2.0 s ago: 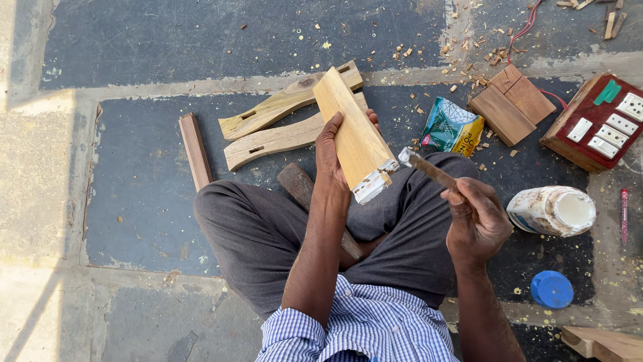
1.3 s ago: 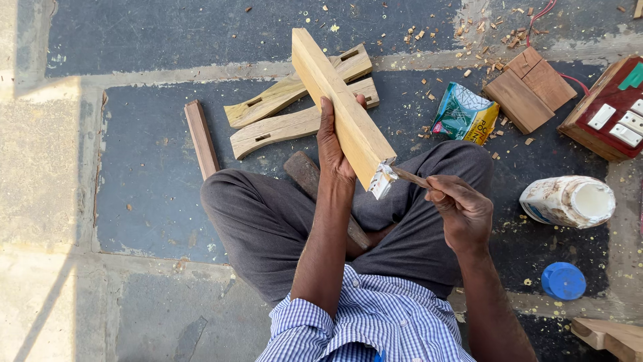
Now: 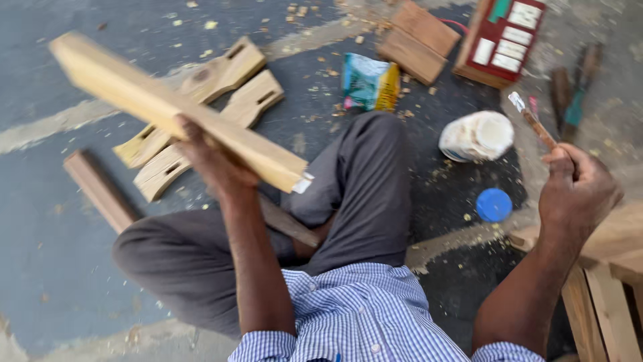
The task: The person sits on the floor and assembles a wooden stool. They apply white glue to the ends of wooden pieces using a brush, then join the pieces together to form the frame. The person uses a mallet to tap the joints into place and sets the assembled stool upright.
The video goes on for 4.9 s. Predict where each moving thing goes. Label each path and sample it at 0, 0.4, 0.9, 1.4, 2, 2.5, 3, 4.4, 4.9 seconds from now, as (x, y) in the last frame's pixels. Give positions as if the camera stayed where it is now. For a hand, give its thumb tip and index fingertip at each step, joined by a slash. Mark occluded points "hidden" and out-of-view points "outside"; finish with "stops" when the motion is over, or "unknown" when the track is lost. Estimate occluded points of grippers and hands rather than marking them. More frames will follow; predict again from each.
wide pale wooden plank with tenons: (181, 113) (176, 128) (208, 112) (169, 114) (173, 119) (178, 128) (173, 133) (201, 131) (238, 114)
thin wooden glue applicator stick: (537, 127) (495, 147) (517, 177) (360, 158) (348, 183) (354, 166) (362, 162) (491, 145) (520, 173)
left hand: (187, 122)/(180, 118) (171, 136)/(190, 119) (193, 131)/(205, 86) (161, 128)/(161, 80) (163, 131)/(163, 87) (163, 140)/(166, 94) (159, 159)/(156, 102) (237, 147)/(273, 91) (294, 125)/(319, 88)
right hand: (548, 153)/(547, 146) (507, 143)/(507, 146) (529, 195)/(525, 195) (387, 171)/(383, 159) (377, 193)/(374, 181) (379, 181)/(378, 171) (386, 172)/(380, 163) (504, 142)/(505, 147) (531, 188)/(525, 186)

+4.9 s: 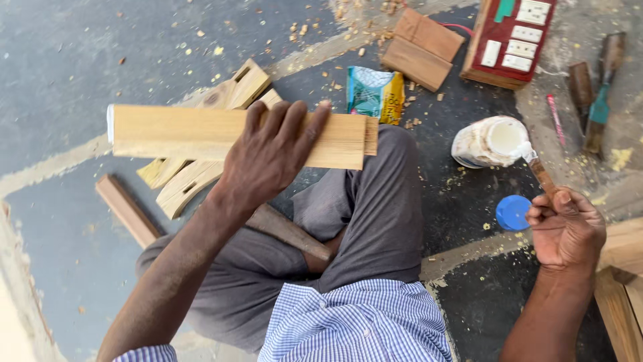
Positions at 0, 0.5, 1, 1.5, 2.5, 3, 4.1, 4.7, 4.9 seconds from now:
wide pale wooden plank with tenons: (241, 136) (208, 151) (213, 153) (212, 165) (198, 185) (205, 178) (229, 171) (214, 183) (210, 185)
thin wooden glue applicator stick: (543, 177) (392, 143) (396, 150) (399, 157) (555, 150) (545, 178) (349, 172) (367, 139) (362, 150)
left hand: (297, 142)/(318, 105) (285, 159)/(301, 122) (290, 167)/(305, 129) (287, 176)/(302, 136) (251, 198)/(281, 136) (254, 188)/(286, 131) (251, 186)/(277, 116) (249, 183)/(274, 126) (243, 184)/(271, 131)
right hand: (555, 193)/(549, 190) (430, 154)/(427, 140) (426, 161)/(426, 154) (431, 164)/(431, 156) (574, 154)/(575, 147) (571, 195)/(568, 194) (375, 204)/(376, 186) (383, 178)/(387, 166) (381, 182)/(384, 171)

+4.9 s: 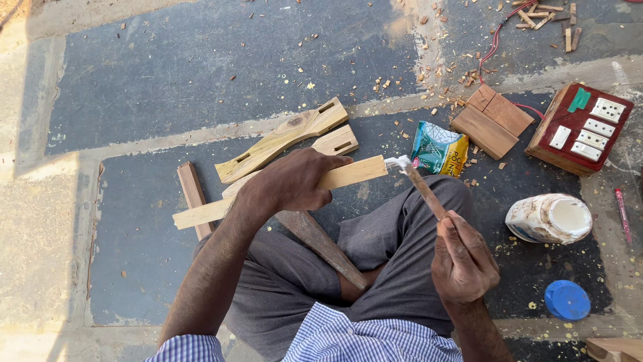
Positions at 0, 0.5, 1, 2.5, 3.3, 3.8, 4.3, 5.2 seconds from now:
wide pale wooden plank with tenons: (287, 191) (273, 176) (289, 146) (336, 179) (317, 177) (312, 170) (311, 172) (308, 178)
thin wooden glue applicator stick: (427, 194) (628, 252) (616, 254) (500, 189) (484, 208) (484, 208) (458, 186) (441, 188)
left hand: (316, 197)/(348, 160) (307, 176)/(303, 162) (303, 141)/(300, 121) (419, 176)/(398, 164) (407, 168)/(386, 153) (391, 151)/(368, 149) (377, 127)/(368, 152) (368, 141)/(353, 160)
right hand: (438, 227)/(445, 217) (640, 279)/(642, 271) (623, 272)/(625, 267) (525, 217)/(524, 204) (506, 233)/(508, 226) (510, 229)/(517, 221) (477, 214)/(483, 210) (451, 215)/(457, 200)

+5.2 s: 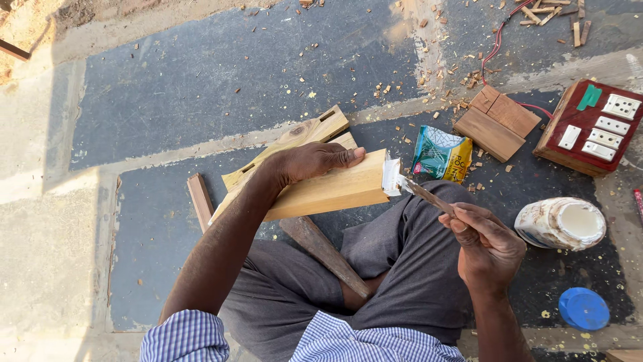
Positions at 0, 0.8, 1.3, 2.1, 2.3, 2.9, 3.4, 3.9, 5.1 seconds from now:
wide pale wooden plank with tenons: (306, 189) (305, 192) (293, 183) (274, 158) (296, 160) (297, 136) (302, 94) (335, 78) (342, 104)
thin wooden glue applicator stick: (434, 199) (427, 184) (468, 224) hidden hidden (570, 228) stops
left hand: (363, 152)/(352, 169) (359, 156)/(353, 170) (344, 146)/(335, 155) (339, 199)/(318, 149) (353, 223)/(341, 205) (293, 197)/(289, 177) (301, 140)/(285, 132) (311, 121)/(278, 100) (344, 115)/(326, 98)
right hand: (452, 223)/(457, 208) (431, 218)/(434, 202) (485, 253)/(487, 241) (381, 136)/(376, 134) (359, 163)/(346, 163) (314, 143)/(307, 124) (314, 123)/(316, 87) (338, 112)/(341, 85) (343, 131)/(347, 111)

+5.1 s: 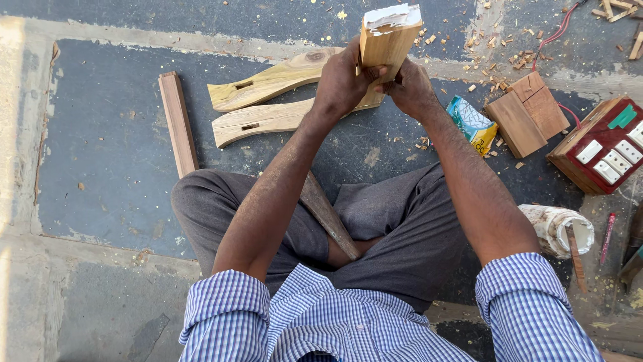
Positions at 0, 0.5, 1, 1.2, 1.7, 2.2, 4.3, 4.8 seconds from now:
narrow reddish-brown wooden rail: (179, 124) (179, 124) (179, 124) (179, 124) (179, 124) (179, 124) (182, 125) (144, 168)
left hand: (387, 68)/(371, 38) (390, 66)/(373, 42) (392, 67)/(376, 40) (393, 68)/(376, 44) (393, 71)/(376, 43) (391, 68)/(374, 48) (207, 147)/(171, 144) (183, 132)/(160, 132)
right hand: (373, 85)/(383, 62) (376, 87)/(384, 65) (352, 119)/(379, 95) (346, 120)/(345, 103) (348, 125)/(358, 98) (407, 99)/(452, 64) unknown

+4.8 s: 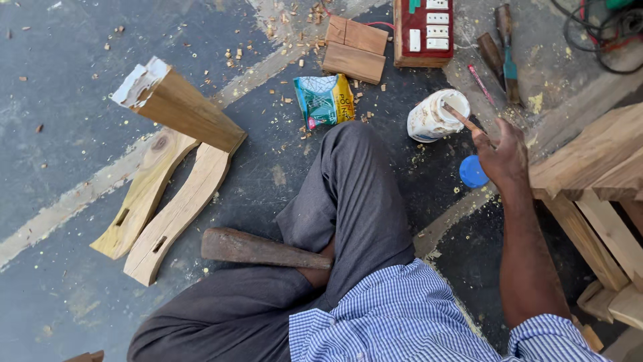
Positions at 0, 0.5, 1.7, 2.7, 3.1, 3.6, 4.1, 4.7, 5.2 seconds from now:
thin wooden glue applicator stick: (466, 122) (466, 110) (247, 242) (246, 251) (251, 237) (455, 104) (486, 114) (474, 138) (274, 226)
narrow reddish-brown wooden rail: (85, 357) (100, 313) outside outside (34, 358) (90, 325) (123, 295) (118, 289) (91, 314)
left hand: (92, 295)/(71, 315) (57, 349)/(54, 337) (76, 312)/(57, 307) (102, 296)/(89, 287) (108, 293)/(97, 280) (60, 358)/(89, 299) (84, 319)/(73, 294) (107, 271)/(119, 251) (111, 267)/(102, 278)
right hand: (476, 134)/(500, 118) (473, 115)/(470, 114) (291, 209)/(281, 200) (295, 221)/(283, 214) (299, 219)/(288, 210) (472, 116)/(473, 108) (489, 123)/(488, 122) (484, 141)/(479, 147) (320, 195)/(313, 190)

